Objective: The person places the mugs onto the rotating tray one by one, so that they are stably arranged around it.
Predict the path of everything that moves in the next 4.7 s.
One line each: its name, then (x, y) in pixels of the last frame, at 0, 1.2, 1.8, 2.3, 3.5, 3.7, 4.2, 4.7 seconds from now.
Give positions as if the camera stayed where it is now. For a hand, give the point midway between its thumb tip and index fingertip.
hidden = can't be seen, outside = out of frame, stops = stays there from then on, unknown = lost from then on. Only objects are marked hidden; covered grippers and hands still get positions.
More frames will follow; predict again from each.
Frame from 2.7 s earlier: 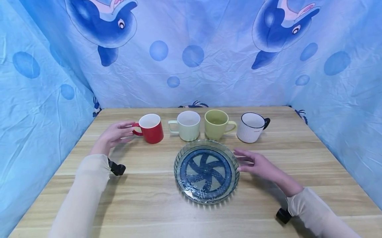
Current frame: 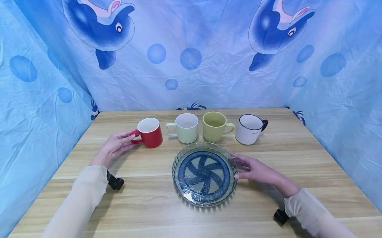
red mug: (150, 133) (148, 128) (156, 130) (163, 131) (186, 141) (189, 142) (190, 144) (195, 145)
left hand: (130, 134) (127, 130) (135, 131) (141, 133) (166, 140) (168, 141) (170, 143) (174, 144)

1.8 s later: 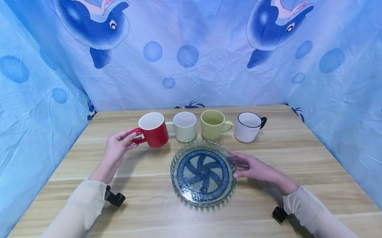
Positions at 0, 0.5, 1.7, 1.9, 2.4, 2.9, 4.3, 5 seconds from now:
red mug: (153, 130) (161, 132) (185, 142) (188, 143) (189, 145) (194, 147) (198, 150) (198, 151)
left hand: (131, 131) (138, 133) (163, 140) (166, 141) (167, 143) (172, 143) (178, 148) (178, 151)

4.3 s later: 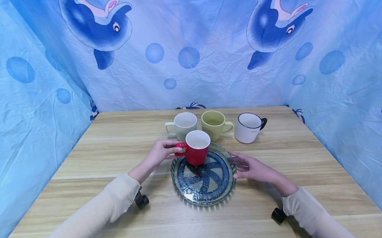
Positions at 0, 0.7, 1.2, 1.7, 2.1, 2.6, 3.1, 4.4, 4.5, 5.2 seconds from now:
red mug: (197, 147) (197, 148) (199, 147) (200, 147) (200, 147) (221, 156) stops
left hand: (178, 148) (178, 151) (179, 149) (181, 148) (179, 146) (168, 132) (160, 124) (165, 124) stops

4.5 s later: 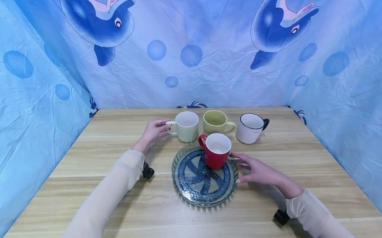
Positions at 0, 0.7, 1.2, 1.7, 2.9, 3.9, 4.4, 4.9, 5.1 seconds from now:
pale mint ribbed mug: (187, 127) (187, 126) (187, 126) (187, 127) (185, 128) (195, 141) (197, 148) stops
left hand: (166, 123) (167, 123) (167, 122) (167, 122) (161, 125) (172, 135) (172, 141) stops

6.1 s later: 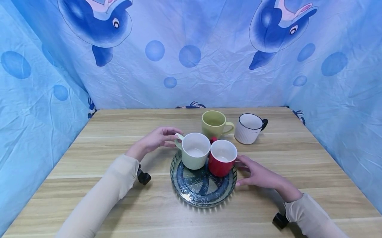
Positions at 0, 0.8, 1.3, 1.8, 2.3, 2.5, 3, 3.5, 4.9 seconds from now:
left hand: (177, 137) (171, 139) (168, 140) (168, 140) (175, 142) (178, 144) (182, 146) (188, 147) (189, 151)

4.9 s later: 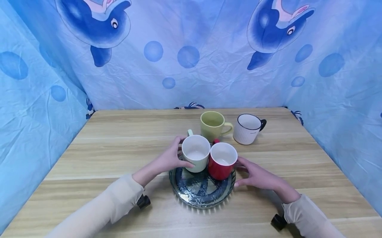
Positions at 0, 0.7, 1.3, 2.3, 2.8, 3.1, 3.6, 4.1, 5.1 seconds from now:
left hand: (188, 152) (187, 151) (188, 152) (184, 148) (184, 148) (184, 148) (185, 148) (186, 149) (180, 149)
right hand: (229, 172) (229, 172) (229, 172) (229, 172) (228, 171) (224, 167) stops

